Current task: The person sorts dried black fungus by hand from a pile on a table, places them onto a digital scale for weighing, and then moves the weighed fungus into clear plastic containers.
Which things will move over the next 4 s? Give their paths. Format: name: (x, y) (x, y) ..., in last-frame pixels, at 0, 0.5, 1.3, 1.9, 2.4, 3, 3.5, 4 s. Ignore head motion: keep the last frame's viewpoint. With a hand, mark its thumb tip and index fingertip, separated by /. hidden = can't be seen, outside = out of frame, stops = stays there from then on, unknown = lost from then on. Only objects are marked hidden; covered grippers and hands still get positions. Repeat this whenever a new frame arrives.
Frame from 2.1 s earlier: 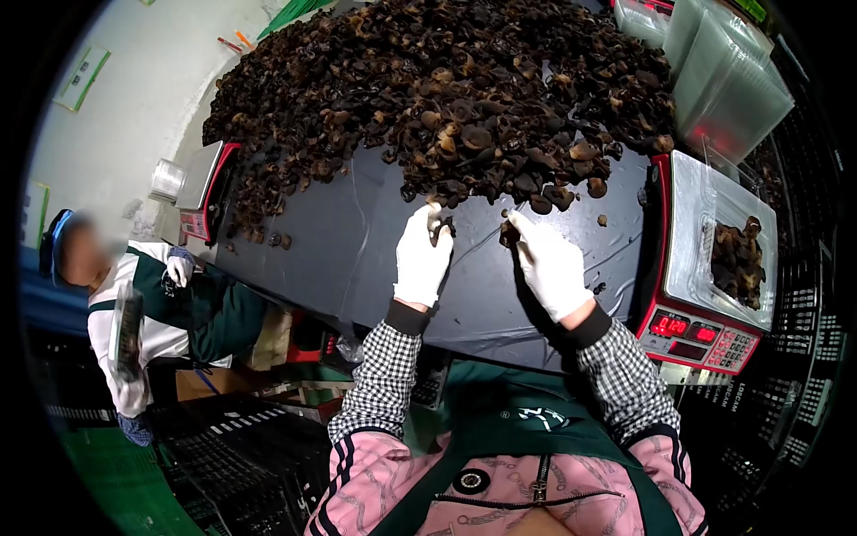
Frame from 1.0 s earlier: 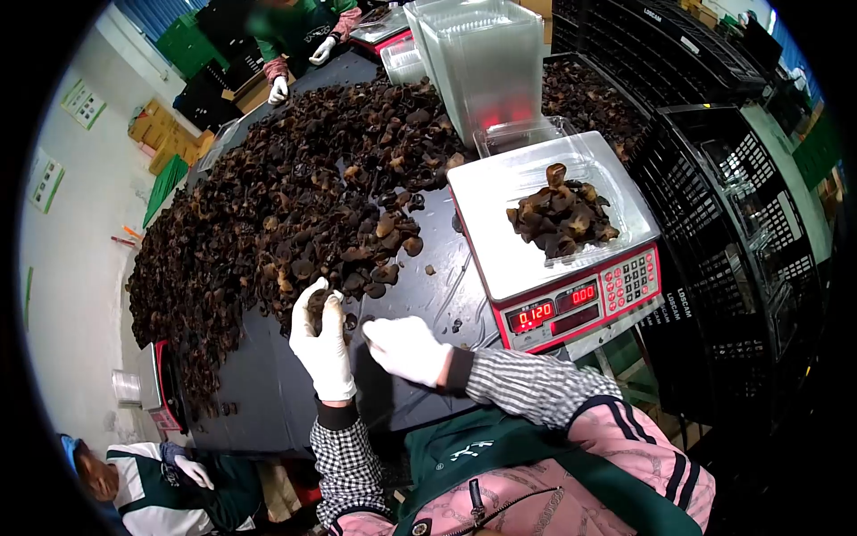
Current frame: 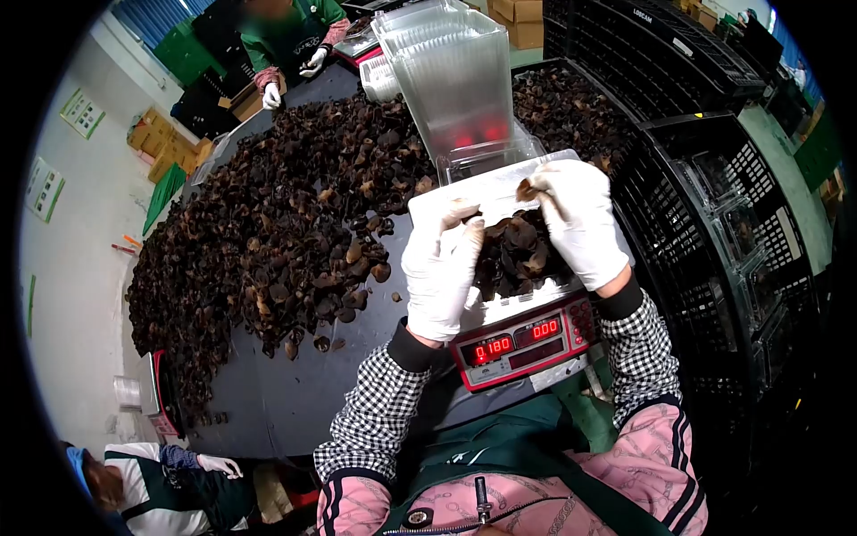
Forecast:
small bunch of black fungus: hidden hidden hidden (396, 373) (408, 394) (404, 418) (426, 416) (524, 244)
small bunch of black fungus: hidden hidden hidden hidden hidden (296, 337) (343, 344) (484, 252)
left hand: (475, 227)/(470, 203) (394, 361)/(396, 339) (325, 398)/(323, 383) (378, 368)/(377, 344) (370, 366)/(370, 350) (296, 339)/(294, 331) (347, 341)/(347, 329) (490, 286)/(494, 258)
right hand: (544, 200)/(537, 187) (531, 258)/(518, 232) (518, 282)/(504, 261) (406, 347)/(382, 356) (403, 375)/(393, 361) (404, 405)/(395, 414) (434, 408)/(422, 409) (525, 239)/(514, 223)

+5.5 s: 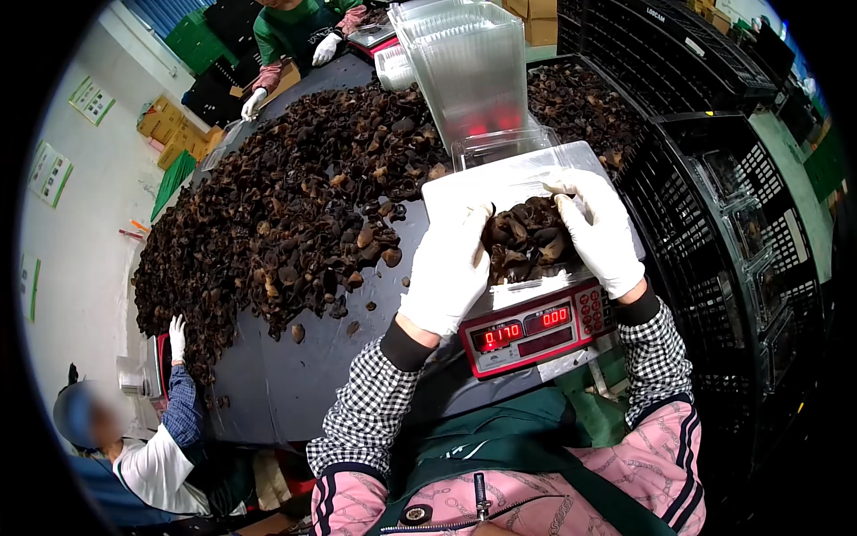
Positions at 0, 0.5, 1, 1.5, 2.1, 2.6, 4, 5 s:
left hand: (474, 244)/(490, 206) (482, 235)/(503, 212) (404, 254)/(411, 226) (384, 271)/(384, 265) (432, 241)/(425, 229) (410, 238)/(403, 232) (435, 257)/(437, 239) (445, 139)/(423, 117)
right hand: (558, 204)/(551, 188) (544, 226)/(534, 209) (608, 226)/(607, 196) (645, 248)/(638, 229) (660, 249)/(651, 232) (655, 255)/(646, 241) (645, 262)/(638, 244) (610, 267)/(611, 243)

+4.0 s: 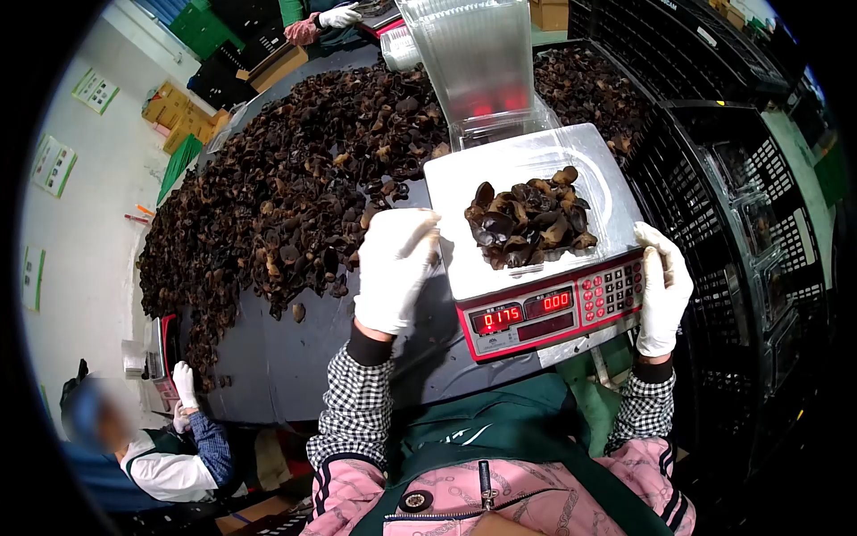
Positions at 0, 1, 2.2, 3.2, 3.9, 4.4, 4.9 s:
clear plastic clamshell container: (529, 208) (531, 211) (570, 213) (735, 162) hidden hidden hidden
clear plastic clamshell container: hidden hidden hidden hidden hidden (460, 21) (479, 180)
left hand: (433, 235)/(436, 217) (447, 117)/(425, 95) (505, 289)/(482, 228) (350, 318)/(359, 302) (373, 304)/(374, 288) (383, 258)/(385, 237) (374, 208)/(377, 194)
right hand: (650, 249)/(644, 230) (614, 253)/(616, 228) (655, 272)/(645, 246) (755, 166)/(753, 172) (479, 10)/outside (475, 5)/outside (507, 240)/(469, 226)

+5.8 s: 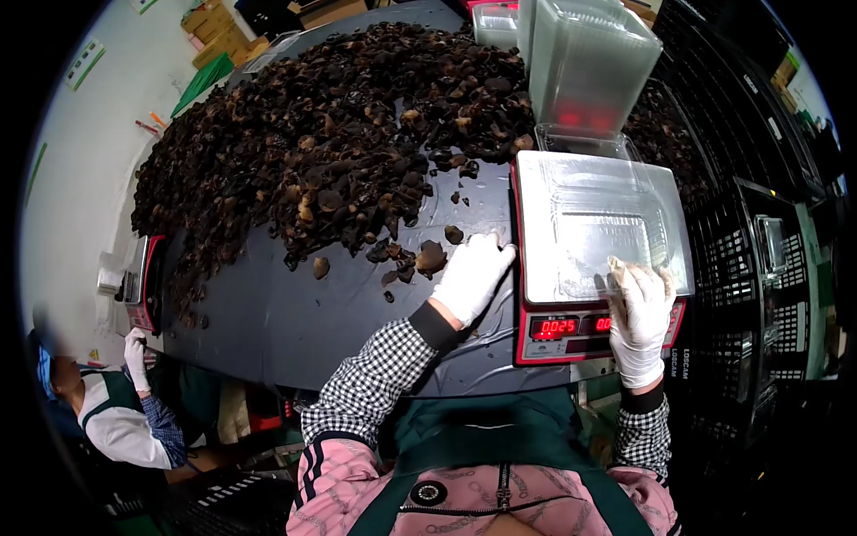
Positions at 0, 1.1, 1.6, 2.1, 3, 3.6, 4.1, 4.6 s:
left hand: (496, 267)/(510, 247) (407, 266)/(410, 255) (324, 349)/(316, 339) (327, 341)/(314, 331) (339, 388)/(321, 398) (357, 374)/(323, 406) (351, 367)/(329, 398) (343, 378)/(325, 399)
right hand: (613, 295)/(615, 266) (582, 345)/(569, 318) (414, 404)/(393, 409) (365, 412)/(362, 398) (277, 436)/(287, 434) (270, 427)/(288, 426) (268, 425)/(291, 425) (264, 422)/(291, 426)

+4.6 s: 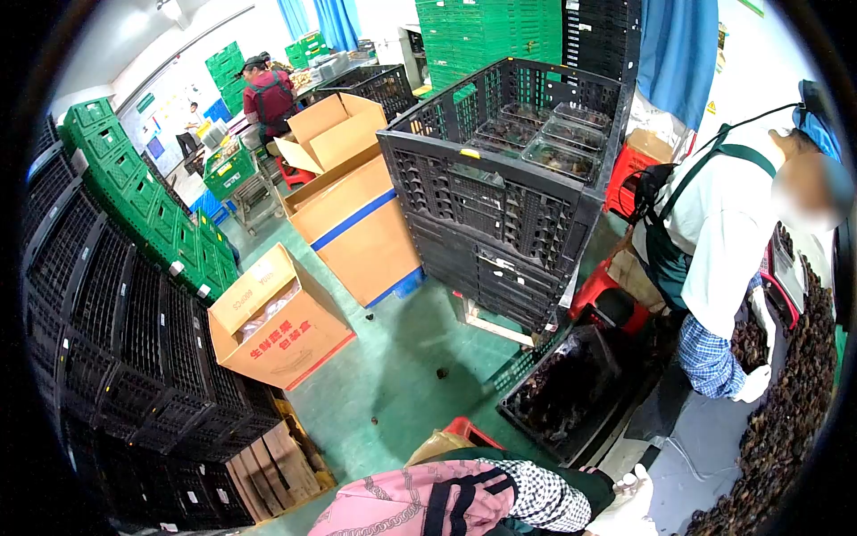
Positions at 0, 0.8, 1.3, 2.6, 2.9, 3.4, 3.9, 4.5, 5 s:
left hand: (617, 527)/(619, 494) (650, 496)/(659, 480) (695, 369)/(700, 366) (601, 520)/(618, 490) (602, 519)/(618, 481) (626, 522)/(633, 496) (642, 532)/(648, 523) (655, 508)/(668, 506) outside
right hand: (665, 482)/(635, 465) (666, 489)/(640, 470) (652, 467)/(638, 461) (645, 473)/(635, 468) (649, 469)/(642, 462) (653, 472)/(653, 457) outside outside outside

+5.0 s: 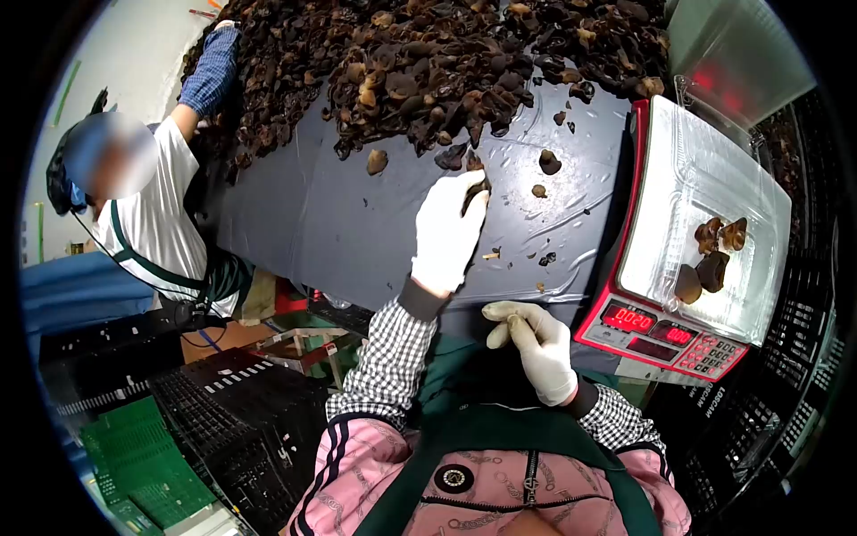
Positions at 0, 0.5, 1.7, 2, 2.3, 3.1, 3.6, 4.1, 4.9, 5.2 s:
handful of black fungus: (475, 192) (536, 290) (579, 354) (743, 272) hidden hidden hidden hidden hidden hidden
clump of black fungus: hidden hidden hidden hidden hidden hidden (524, 225) (524, 225) (525, 275) (523, 333)
left hand: (483, 196)/(480, 175) (478, 165)/(484, 140) (430, 214)/(432, 192) (494, 217)/(498, 187) (389, 267)/(390, 256) (534, 107)/(516, 71) (453, 203)/(446, 178) (395, 160)/(397, 130) (499, 283)/(509, 252) (482, 248)/(493, 230)
right hand: (512, 317)/(494, 306) (534, 259)/(508, 251) (584, 315)/(571, 291) (741, 264)/(775, 230) (660, 320)/(674, 284) (521, 317)/(513, 292) (509, 318)/(499, 303) (515, 314)/(505, 282) (540, 320)/(529, 272) (537, 313)/(508, 304)

